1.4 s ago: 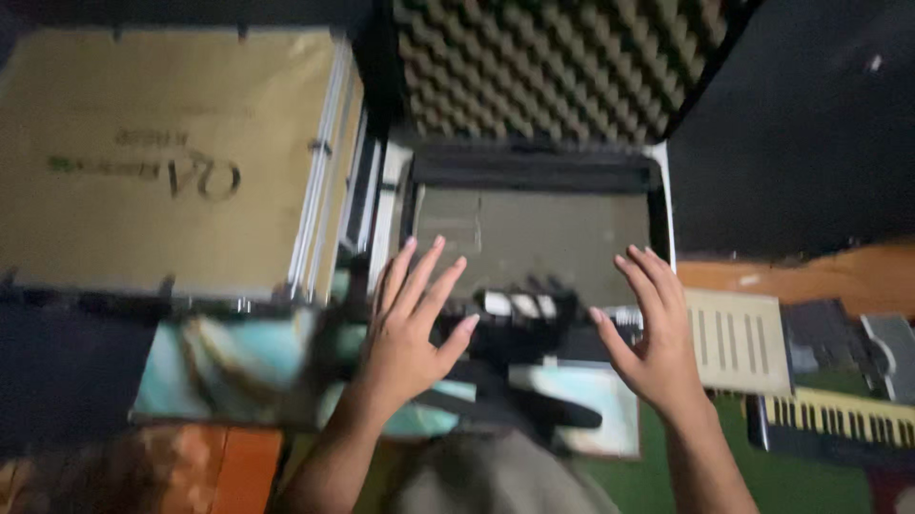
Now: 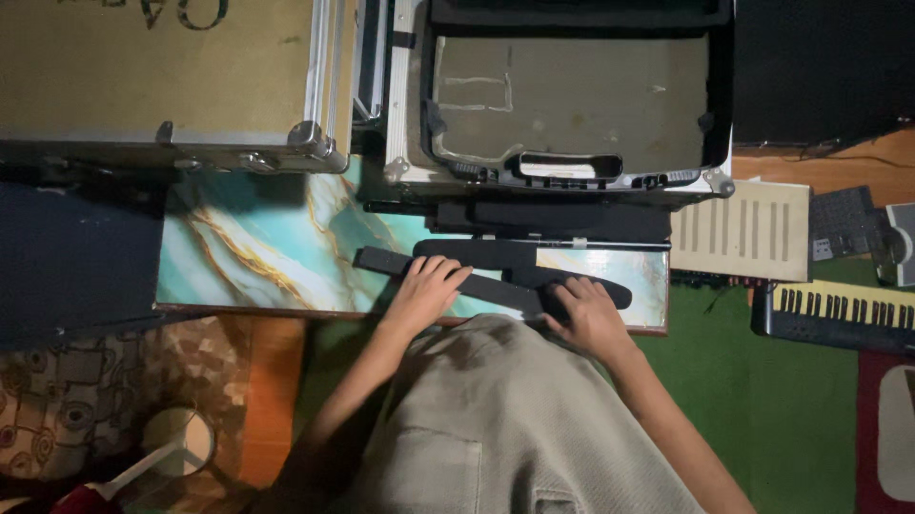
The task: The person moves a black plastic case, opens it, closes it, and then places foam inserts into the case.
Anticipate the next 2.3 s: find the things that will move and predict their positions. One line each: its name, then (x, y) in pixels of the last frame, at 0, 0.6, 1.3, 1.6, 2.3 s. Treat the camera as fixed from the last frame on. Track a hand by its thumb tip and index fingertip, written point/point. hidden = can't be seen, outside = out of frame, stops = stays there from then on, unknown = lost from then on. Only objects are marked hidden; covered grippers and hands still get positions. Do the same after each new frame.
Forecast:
long black foam strips: (483, 286) (500, 272) (540, 264) (548, 258) (554, 246)
left hand: (453, 294)/(468, 270) (427, 268)/(425, 241) (443, 302)/(427, 241) (442, 282)/(431, 242) (450, 267)/(442, 224)
right hand: (550, 319)/(557, 287) (590, 291)/(592, 265) (684, 268)/(660, 245) (645, 289)/(667, 235) (664, 281)/(681, 231)

